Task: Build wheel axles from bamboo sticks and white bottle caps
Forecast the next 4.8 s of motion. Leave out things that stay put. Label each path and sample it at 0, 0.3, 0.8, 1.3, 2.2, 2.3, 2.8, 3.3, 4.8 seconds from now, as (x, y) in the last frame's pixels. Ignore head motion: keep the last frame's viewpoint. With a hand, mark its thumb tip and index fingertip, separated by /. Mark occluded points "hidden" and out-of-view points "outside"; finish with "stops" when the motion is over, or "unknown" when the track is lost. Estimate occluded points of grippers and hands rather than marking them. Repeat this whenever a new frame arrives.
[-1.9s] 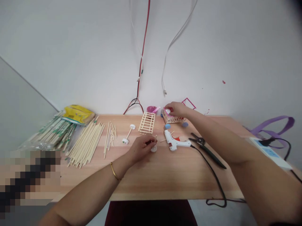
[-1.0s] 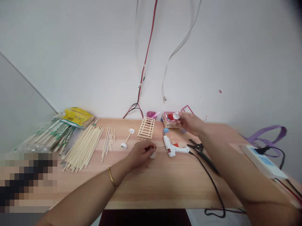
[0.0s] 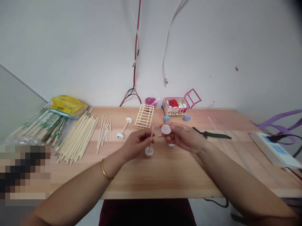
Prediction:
white bottle cap: (166, 129) (166, 132) (159, 141) (159, 142) (157, 146) (159, 147) (161, 147) hidden (152, 136)
bamboo stick with a white cap wheel: (151, 142) (153, 148) (149, 141) (147, 138) (146, 136) (146, 136) (146, 136) (146, 136) hidden
white hot glue gun: (171, 144) (171, 144) (171, 144) (171, 144) (171, 144) (171, 144) (176, 138) (182, 133) (183, 136)
left hand: (154, 139)/(155, 137) (157, 144)/(158, 140) (152, 139)/(151, 139) (149, 139)/(151, 137) (151, 134)/(149, 132) (151, 134)/(149, 132) (159, 148)/(158, 141) (160, 151)/(160, 144) (159, 144)/(153, 132)
right hand: (170, 126)/(164, 127) (168, 130)/(161, 127) (161, 146)/(158, 143) (159, 147)/(157, 141) (158, 152)/(156, 144) (158, 154)/(156, 144) (180, 140)/(177, 131) (184, 137)/(178, 133) (178, 152)/(181, 147)

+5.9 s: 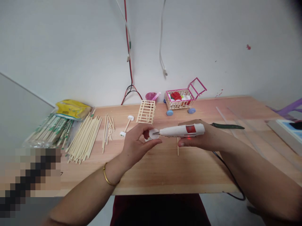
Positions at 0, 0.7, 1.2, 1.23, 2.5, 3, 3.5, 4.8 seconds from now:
white bottle cap: (154, 134) (154, 133) (152, 132) (151, 132) (134, 117) (138, 118) (141, 123) (138, 121)
white hot glue gun: (180, 131) (180, 132) (179, 133) (180, 132) (187, 129) stops
left hand: (162, 141)/(154, 130) (161, 140)/(154, 130) (159, 137)/(153, 128) (158, 137)/(152, 127) (140, 119)/(134, 115) (143, 121)/(138, 117) (147, 125)/(142, 122) (142, 126)/(140, 117)
right hand: (177, 146)/(182, 142) (176, 146)/(187, 141) (175, 147)/(187, 140) (175, 146)/(187, 140) (145, 133)/(152, 138) (145, 136)/(147, 137) (149, 140)/(149, 142) (147, 140)/(147, 141)

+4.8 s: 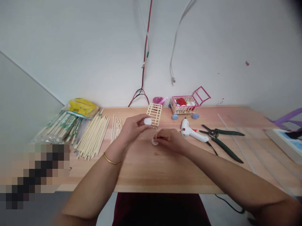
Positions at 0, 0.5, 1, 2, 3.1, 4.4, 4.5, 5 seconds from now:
white bottle cap: (148, 121) (149, 125) (147, 122) (146, 123) (148, 125) (150, 127) stops
left hand: (151, 126)/(149, 118) (153, 132)/(151, 122) (147, 120)/(150, 118) (146, 115)/(149, 122) (148, 118)/(152, 125) (152, 121)/(152, 127) stops
right hand: (155, 140)/(154, 142) (155, 138)/(155, 142) (155, 138)/(155, 142) (155, 144)/(157, 151) (157, 141)/(160, 151) stops

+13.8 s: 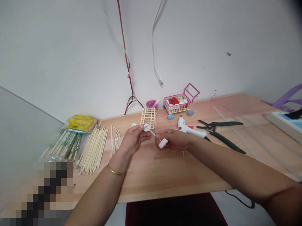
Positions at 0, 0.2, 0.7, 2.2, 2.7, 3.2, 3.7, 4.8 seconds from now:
white bottle cap: (147, 127) (147, 127) (147, 126) (158, 128) (158, 128) (158, 129) (136, 117) (137, 118)
bamboo stick with a white cap wheel: (156, 136) (156, 136) (156, 138) (156, 146) (156, 145) (156, 145) (146, 129) (147, 129)
left hand: (145, 126)/(146, 127) (144, 126)/(146, 127) (143, 124)/(146, 126) (158, 139)/(156, 145) (158, 139)/(156, 144) (159, 139)/(156, 145) (147, 127)/(147, 130) (147, 128)/(147, 131)
right hand: (155, 136)/(161, 143) (155, 136)/(162, 143) (155, 137)/(160, 145) (160, 128)/(153, 127) (160, 127)/(154, 126) (160, 125)/(154, 126) (156, 145)/(156, 133) (152, 140)/(154, 135)

